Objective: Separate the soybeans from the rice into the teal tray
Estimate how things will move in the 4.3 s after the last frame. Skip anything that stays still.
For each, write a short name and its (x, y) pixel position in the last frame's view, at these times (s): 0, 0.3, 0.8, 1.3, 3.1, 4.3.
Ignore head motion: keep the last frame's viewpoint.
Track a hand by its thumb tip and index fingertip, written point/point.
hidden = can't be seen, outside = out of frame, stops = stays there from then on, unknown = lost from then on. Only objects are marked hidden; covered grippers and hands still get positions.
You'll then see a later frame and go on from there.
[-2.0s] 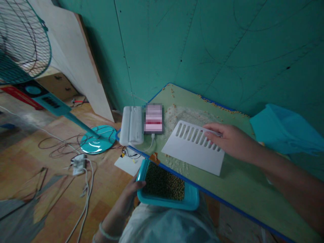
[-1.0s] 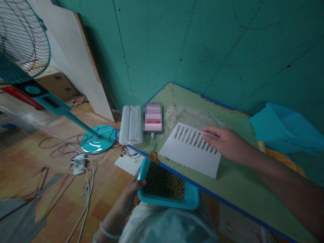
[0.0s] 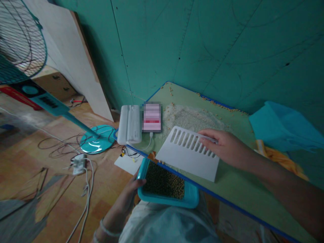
white slotted scraper: (189, 153) (190, 156) (223, 137) (218, 139) (219, 158) (241, 158)
teal tray with beans: (168, 185) (168, 186) (171, 187) (174, 189) hidden (184, 197)
left hand: (145, 179)/(151, 166) (145, 179)/(152, 166) (149, 179)/(152, 163) (153, 182)/(157, 167) unknown
right hand: (200, 140)/(193, 140) (201, 143)/(193, 142) (238, 127)/(231, 125) (231, 130)/(226, 129) (232, 147)/(225, 148) (260, 151)/(252, 150)

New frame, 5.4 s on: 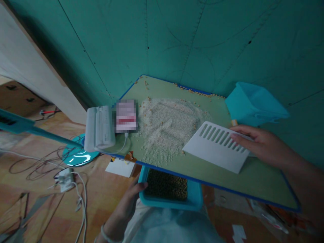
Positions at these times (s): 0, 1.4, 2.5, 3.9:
white slotted scraper: (218, 146) (213, 162) (194, 130) (175, 137)
teal tray with beans: (170, 189) (170, 187) (167, 186) (163, 185)
left hand: (147, 182)/(152, 169) (147, 180)/(153, 173) (144, 181)/(148, 167) (139, 182)/(146, 176)
right hand: (230, 135)/(225, 136) (225, 150)/(218, 150) (207, 124)/(202, 121) (187, 128)/(180, 125)

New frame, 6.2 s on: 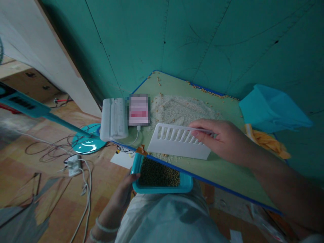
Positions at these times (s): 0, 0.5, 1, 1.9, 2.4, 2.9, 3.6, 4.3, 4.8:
white slotted scraper: (180, 140) (179, 145) (198, 146) (196, 150) (198, 158) (203, 144) (199, 149) (195, 153) (197, 155)
left hand: (138, 173)/(143, 169) (140, 172)/(145, 161) (142, 173)/(147, 165) (144, 173)/(148, 173) (144, 173)/(149, 170) (143, 173)/(149, 171) (144, 174)/(150, 172) (144, 174)/(150, 171) (143, 173)/(149, 168)
right hand: (194, 133)/(186, 132) (194, 139)/(186, 138) (212, 137)/(204, 135) (209, 139)/(201, 137) (212, 149)/(203, 147) (218, 135)/(211, 134) (212, 138)/(205, 136) (208, 141)/(200, 140) (209, 143)/(202, 143)

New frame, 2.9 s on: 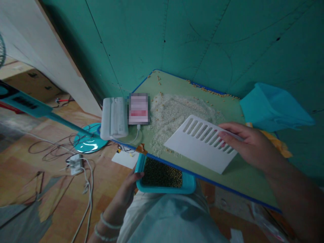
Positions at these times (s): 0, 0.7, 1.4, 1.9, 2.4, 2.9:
white slotted scraper: (202, 142) (198, 148) (194, 151) (196, 154) (180, 150) (179, 140)
right hand: (217, 134)/(211, 132) (211, 136)/(205, 135) (207, 140)/(200, 139) (208, 142)/(201, 141) (193, 140)/(188, 141) (192, 130)/(187, 130)

